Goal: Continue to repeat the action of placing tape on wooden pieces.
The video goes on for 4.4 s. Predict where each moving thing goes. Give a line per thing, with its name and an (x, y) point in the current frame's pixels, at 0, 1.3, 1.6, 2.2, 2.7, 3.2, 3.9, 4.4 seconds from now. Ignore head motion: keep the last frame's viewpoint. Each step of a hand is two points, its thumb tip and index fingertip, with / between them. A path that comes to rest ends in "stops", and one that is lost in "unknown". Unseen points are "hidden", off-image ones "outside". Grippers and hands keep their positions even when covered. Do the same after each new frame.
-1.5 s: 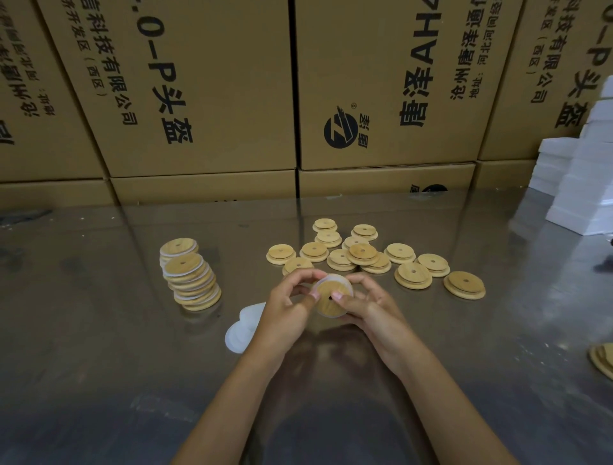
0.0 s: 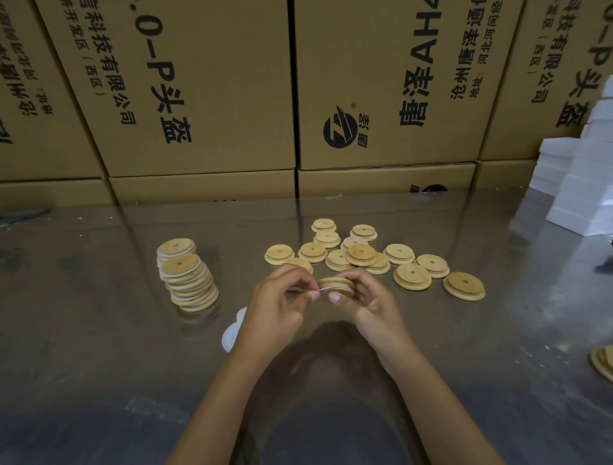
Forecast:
round wooden lid with hole: (336, 285) (320, 283) (242, 243) (179, 260) (179, 259) (176, 247) stops
translucent white tape ring: (331, 289) (320, 283) (242, 244) (179, 262) (179, 261) (176, 248) stops
left hand: (315, 292)/(316, 293) (305, 281)/(302, 271) (237, 254)/(227, 254) (174, 272)/(157, 275) (167, 280)/(173, 267) (195, 281)/(196, 261) (319, 312)/(334, 303) (325, 314)/(335, 310)
right hand: (331, 298)/(334, 284) (330, 290)/(328, 272) (331, 289)/(330, 278) (327, 294)/(325, 285) (327, 295)/(324, 289) (328, 296)/(323, 290) (351, 306)/(351, 276) (348, 279)/(365, 247)

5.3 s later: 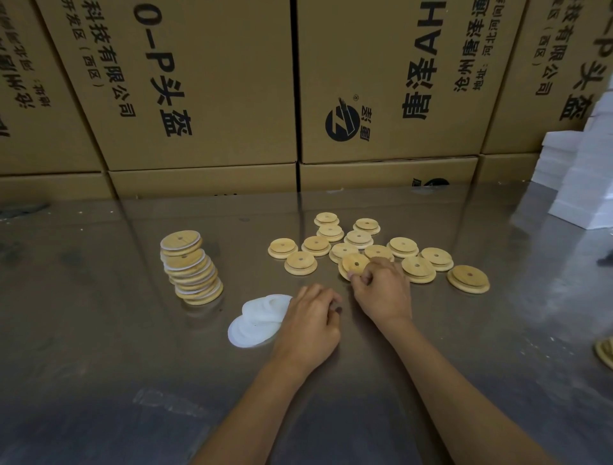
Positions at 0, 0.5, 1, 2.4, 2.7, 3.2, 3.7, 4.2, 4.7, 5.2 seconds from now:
round wooden lid with hole: (354, 266) (355, 269) (356, 277) (313, 312) (320, 300) (325, 294) (334, 289) (333, 302) (342, 290) (351, 286)
translucent white tape ring: hidden hidden hidden (322, 300) (322, 297) (324, 293) (333, 289) (333, 301) (340, 289) (349, 282)
left hand: (332, 305)/(341, 305) (329, 304)/(341, 300) (282, 289)/(298, 277) (317, 287)/(321, 279) (308, 284)/(315, 279) (303, 284)/(315, 276) (307, 287)/(316, 272) (316, 286)/(328, 280) (315, 290)/(326, 273) (328, 286)/(334, 275)
right hand: (353, 273)/(366, 287) (353, 283)/(365, 258) (350, 281)/(351, 272) (313, 313)/(314, 292) (327, 309)/(324, 293) (332, 300)/(330, 284) (340, 296)/(338, 279) (327, 300)/(327, 288) (338, 289)/(335, 279) (347, 283)/(346, 275)

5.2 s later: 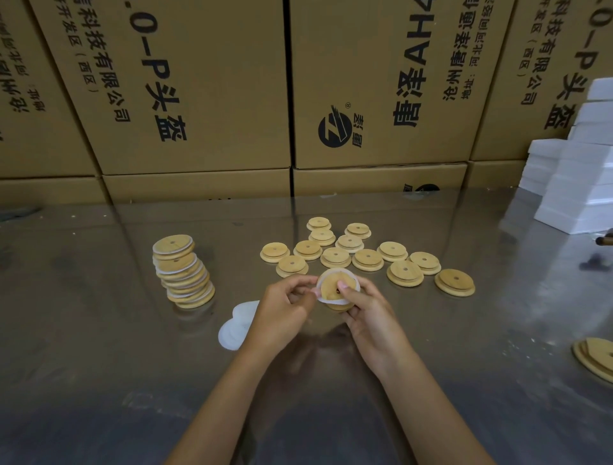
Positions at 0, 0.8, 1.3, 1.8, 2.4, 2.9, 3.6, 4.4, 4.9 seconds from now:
round wooden lid with hole: (338, 289) (321, 302) (328, 296) (337, 292) (333, 301) (341, 297) (340, 298) (319, 293) (322, 284)
translucent white tape ring: (337, 286) (321, 301) (326, 297) (335, 293) (332, 301) (339, 298) (339, 299) (319, 294) (322, 284)
left hand: (317, 289)/(323, 279) (312, 284)/(311, 285) (308, 282)/(311, 288) (321, 284)/(318, 291) (314, 289)/(315, 292) (320, 288)/(321, 298) (312, 294)/(319, 299) (307, 279)/(309, 278) (335, 305)/(318, 263)
right hand: (336, 286)/(335, 278) (322, 290)/(314, 287) (333, 285)/(319, 283) (341, 280)/(328, 277) (332, 288)/(320, 286) (343, 284)/(327, 282) (341, 287)/(329, 285) (328, 281)/(316, 291) (342, 278)/(322, 283)

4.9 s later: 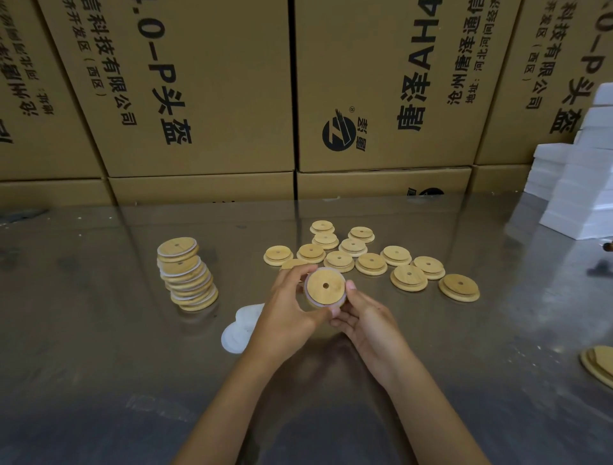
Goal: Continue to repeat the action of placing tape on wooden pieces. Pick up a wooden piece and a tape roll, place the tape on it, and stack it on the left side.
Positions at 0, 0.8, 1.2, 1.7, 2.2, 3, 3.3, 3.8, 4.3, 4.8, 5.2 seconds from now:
round wooden lid with hole: (326, 288) (194, 254) (178, 262) stops
round wooden lid with hole: (409, 278) (409, 278) (409, 278) (409, 278) (409, 278) (385, 293) (371, 293) (338, 292) (326, 295) (315, 304) (318, 303)
translucent white tape ring: (326, 288) (194, 254) (178, 262) stops
translucent white tape ring: hidden hidden hidden hidden hidden hidden hidden (275, 310) (313, 297) (315, 301) (318, 301)
left hand: (338, 309)/(322, 267) (212, 256)/(172, 244) (195, 266)/(147, 259) (232, 259)/(203, 241) (327, 300)/(324, 277) (337, 318)/(340, 299) (302, 303)/(310, 285) (269, 297)/(274, 288) (308, 284)/(307, 281) (309, 283)/(309, 277) (302, 286)/(314, 279)
right hand: (345, 282)/(325, 287) (345, 284)/(330, 292) (344, 288)/(330, 293) (345, 290)/(330, 293) (354, 285)/(350, 280) (383, 288)/(404, 284) (366, 290)/(380, 285) (332, 293)/(338, 283) (329, 290)/(323, 285) (312, 301)/(307, 289) (316, 291)/(310, 288)

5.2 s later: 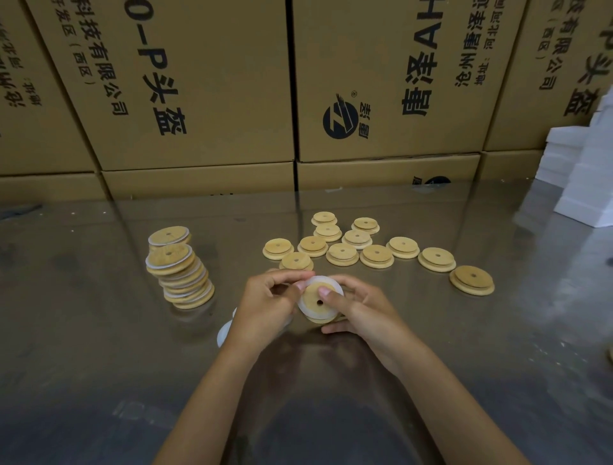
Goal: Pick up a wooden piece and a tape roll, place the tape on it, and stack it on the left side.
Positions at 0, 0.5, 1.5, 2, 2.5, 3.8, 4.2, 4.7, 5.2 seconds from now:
round wooden lid with hole: (321, 300) (335, 290) (327, 291) (331, 301) (337, 292) (337, 298) (341, 296) (351, 286) (343, 284)
translucent white tape ring: (321, 297) (332, 291) (327, 291) (331, 300) (336, 292) (334, 297) (338, 297) (350, 287) (343, 284)
left hand: (303, 282)/(316, 273) (312, 290)/(310, 276) (312, 279)/(311, 268) (306, 287)/(314, 290) (310, 285)/(316, 291) (306, 286)/(308, 293) (311, 290)/(315, 295) (330, 292)/(333, 305) (332, 292)/(326, 306)
right hand: (318, 287)/(312, 283) (339, 277)/(327, 276) (326, 289)/(324, 277) (321, 290)/(319, 285) (336, 281)/(332, 277) (329, 289)/(316, 286) (337, 285)/(325, 286) (350, 272)/(337, 269) (342, 270)/(329, 266)

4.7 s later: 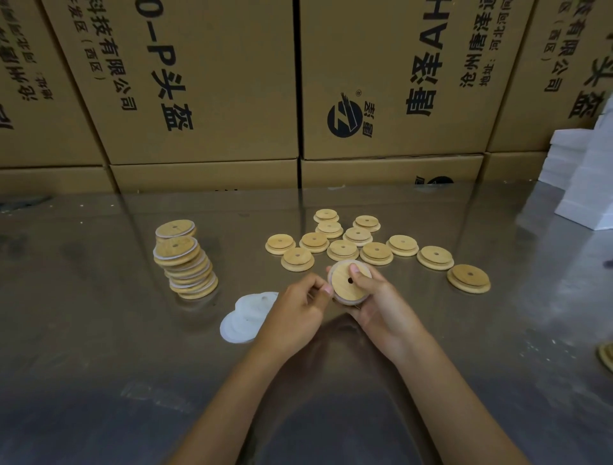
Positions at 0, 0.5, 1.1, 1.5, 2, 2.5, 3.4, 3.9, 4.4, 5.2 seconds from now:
round wooden lid with hole: (350, 281) (342, 278) (334, 278) (335, 280) (319, 283) (304, 264) (178, 243) (176, 237) (168, 224) (168, 224)
translucent white tape ring: (349, 282) (342, 278) (334, 278) (335, 280) (319, 284) (304, 265) (178, 243) (177, 238) (168, 224) (168, 224)
left hand: (329, 285)/(331, 298) (331, 286)/(325, 299) (321, 281)/(314, 284) (319, 280)/(310, 291) (297, 267)/(300, 276) (317, 279)/(296, 244) (198, 254)/(144, 235) (174, 256)/(155, 244) (207, 260)/(179, 238) (286, 278)/(286, 256)
right hand: (349, 267)/(337, 264) (341, 265)/(329, 261) (329, 281)/(324, 268) (328, 281)/(325, 274) (326, 276)/(322, 291) (328, 270)/(317, 271) (324, 277)/(319, 278) (324, 278)/(319, 281) (325, 279)/(318, 282) (348, 283)/(338, 283)

